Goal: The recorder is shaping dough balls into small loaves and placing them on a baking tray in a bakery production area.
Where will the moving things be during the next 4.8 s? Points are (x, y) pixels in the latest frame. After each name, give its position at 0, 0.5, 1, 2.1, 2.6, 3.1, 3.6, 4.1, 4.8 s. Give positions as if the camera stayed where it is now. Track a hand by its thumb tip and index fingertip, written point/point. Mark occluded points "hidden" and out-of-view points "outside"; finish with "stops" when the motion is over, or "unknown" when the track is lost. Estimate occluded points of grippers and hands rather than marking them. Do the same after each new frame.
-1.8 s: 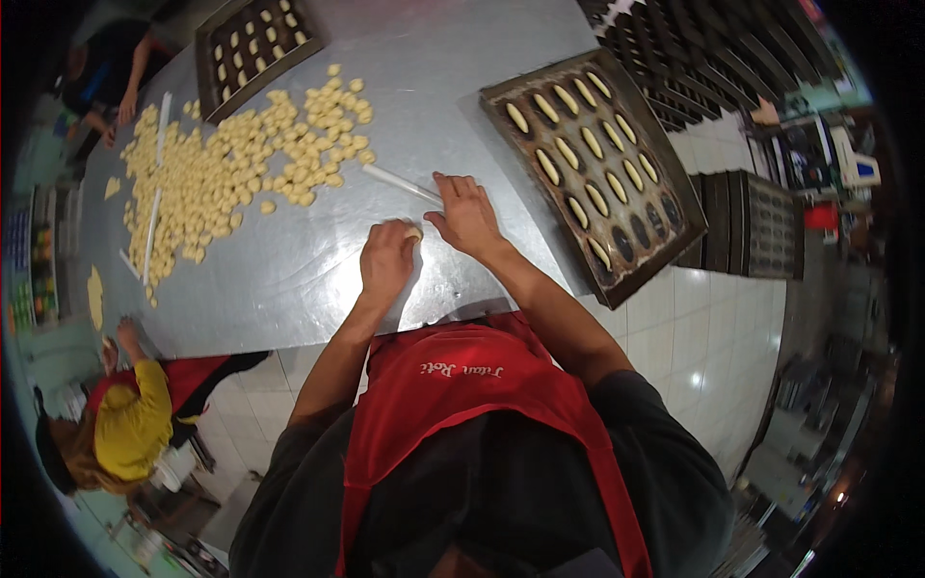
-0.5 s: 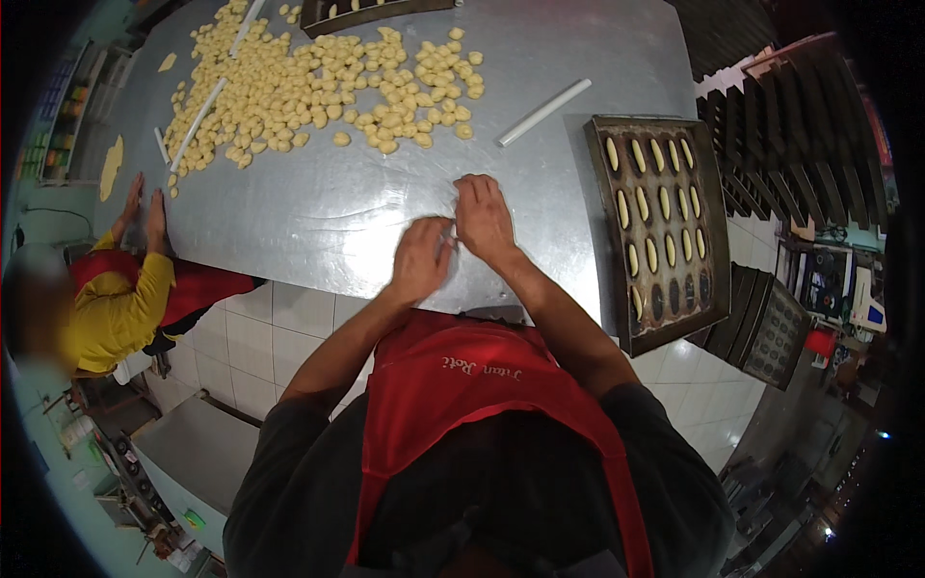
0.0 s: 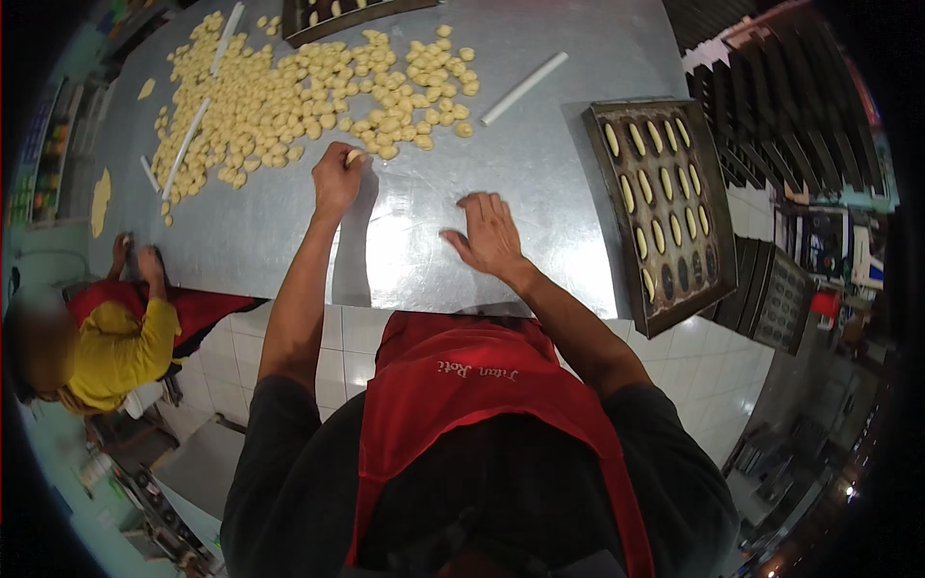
white rolling pin: (525, 88) (525, 88) (525, 88) (519, 244) (555, 185) stops
piece of yellow dough: (353, 156) (416, 220) (449, 224) (478, 223) (479, 236) (481, 240) (484, 244) (684, 270) (685, 271)
piece of yellow dough: hidden hidden (434, 203) (434, 183) stops
piece of yellow dough: hidden hidden hidden hidden hidden hidden (377, 199) (456, 228) (464, 241)
left hand: (361, 160)/(352, 152) (417, 218)/(409, 213) (445, 224)/(441, 211) (477, 273)/(472, 232) (479, 280)/(474, 244) (355, 175)/(343, 167) (378, 201)/(368, 202) (456, 227)/(445, 225) (464, 239)/(459, 230)
right hand: (455, 233)/(466, 195) (651, 257)/(663, 251) (559, 184)/(567, 159) (499, 248)/(500, 224) (495, 256)/(486, 236) (437, 233)/(449, 186) (493, 252)/(493, 236) (687, 281)/(701, 271) (637, 272)/(651, 261)

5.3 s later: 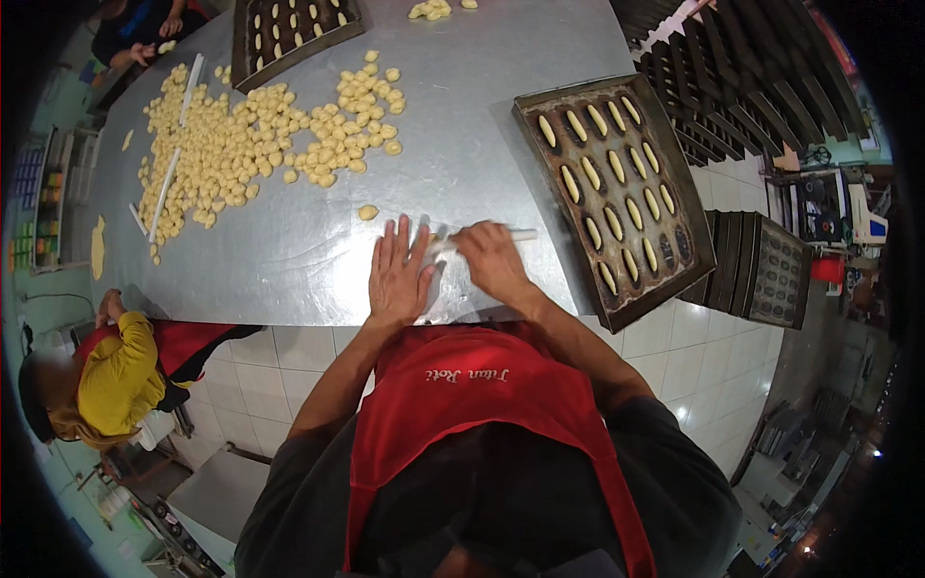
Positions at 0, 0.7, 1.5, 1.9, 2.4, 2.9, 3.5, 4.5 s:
white rolling pin: (465, 237) (457, 151) (457, 151) (457, 151) (457, 151) (488, 151) (455, 269) (510, 142)
piece of yellow dough: (414, 258) (432, 260) (431, 259) (431, 258) (672, 241) stops
piece of yellow dough: hidden hidden (290, 179) (345, 239) (398, 252) (437, 239) (435, 246) hidden
left hand: (429, 263)/(424, 228) (431, 269)/(420, 235) (303, 179)/(289, 171) (354, 235)/(347, 228) (390, 245)/(389, 238) (437, 266)/(437, 239) (427, 282)/(425, 244) (346, 285)/(340, 270)
right hand: (462, 246)/(452, 232) (443, 259)/(433, 235) (390, 235)/(397, 194) (453, 263)/(449, 249) (680, 253)/(691, 240) (480, 175)/(487, 161) (458, 279)/(462, 254) (405, 253)/(412, 207)

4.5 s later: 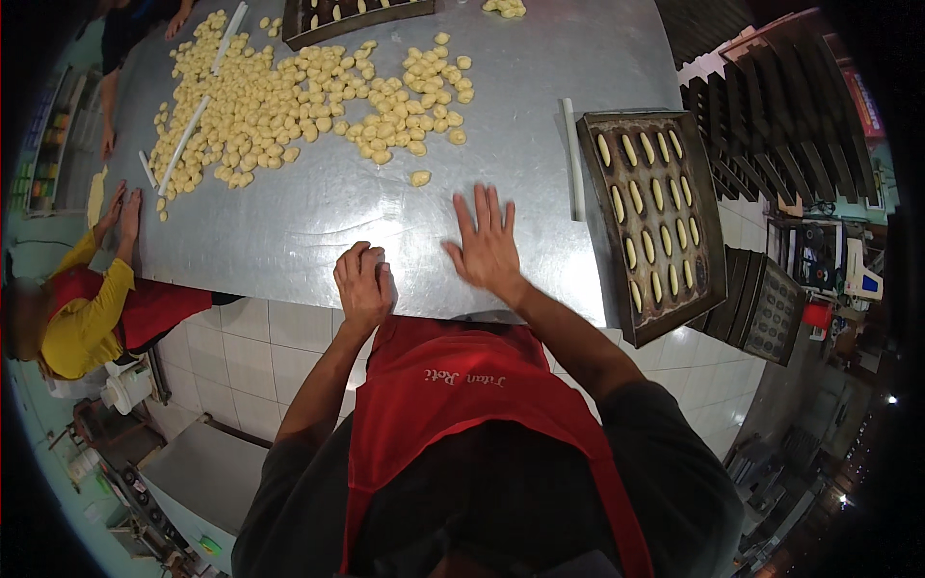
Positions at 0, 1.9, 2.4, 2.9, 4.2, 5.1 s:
dark baking tray with oval molds: (653, 220) (658, 260) (867, 270) (875, 169) hidden hidden
dark baking tray with oval molds: (775, 311) (775, 311) (775, 311) (775, 311) (780, 312) (746, 304)
left hand: (384, 268)/(379, 250) (584, 275)/(586, 242) (590, 230)/(593, 203) (601, 206)/(593, 184) (592, 203)/(586, 183) (718, 327)/(729, 317)
right hand: (451, 243)/(466, 198) (638, 375)/(642, 349) (849, 338)/(854, 320) unknown

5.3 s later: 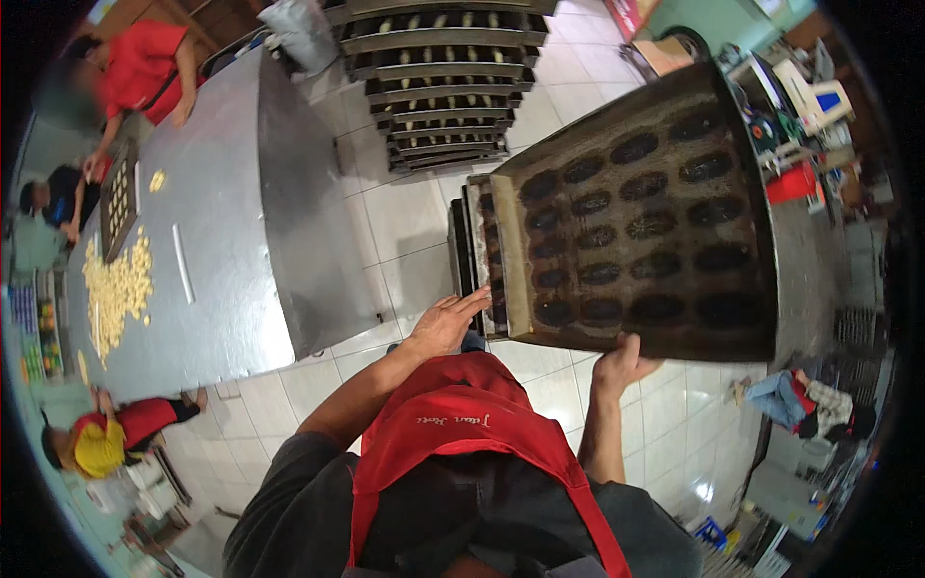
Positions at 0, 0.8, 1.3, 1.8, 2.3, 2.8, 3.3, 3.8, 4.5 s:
white rolling pin: (184, 263) (184, 263) (184, 263) (195, 253) (173, 333) (166, 352) (148, 275) stops
dark baking tray with oval molds: (629, 231) (295, 281) (276, 247) (219, 267) stops
piece of yellow dough: (146, 319) (146, 319) (146, 319) (149, 317) (158, 338) (170, 338) (170, 347) (163, 303) (160, 219)
piece of yellow dough: hidden hidden hidden hidden hidden hidden hidden (137, 301) (168, 357)
left hand: (467, 323)/(487, 301) (292, 449)/(284, 437) (215, 405)/(213, 396) (162, 312)/(159, 308) (176, 352)/(168, 329) (183, 358)/(175, 334) (182, 370)/(178, 352) (138, 304)/(136, 295) (169, 356)/(170, 352)
right hand: (629, 333)/(654, 319) (346, 219)/(348, 214) (305, 185)/(314, 163) (199, 263)/(191, 238) (191, 336)/(186, 326) (193, 353)/(191, 339) (185, 345)/(180, 339) (166, 332)/(164, 308) (171, 225)/(176, 216)

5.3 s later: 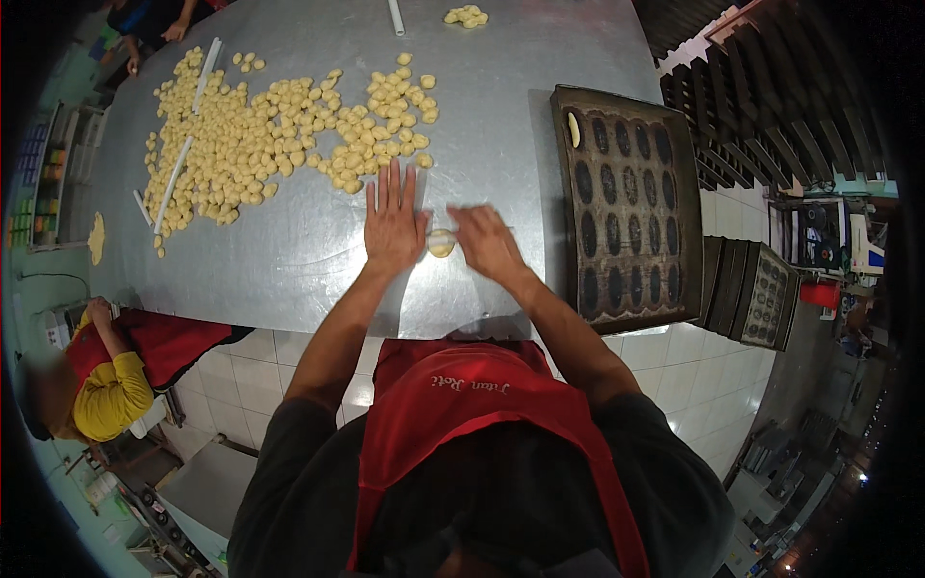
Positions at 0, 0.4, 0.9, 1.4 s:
white rolling pin: (441, 234) (459, 224) (494, 159) (494, 159)
left hand: (423, 213)/(410, 171) (445, 275)/(441, 238) (427, 278)/(424, 262) (335, 171)/(330, 162)
right hand: (461, 235)/(454, 215) (471, 253)/(468, 234) (436, 246)/(431, 219) (408, 250)/(421, 214)

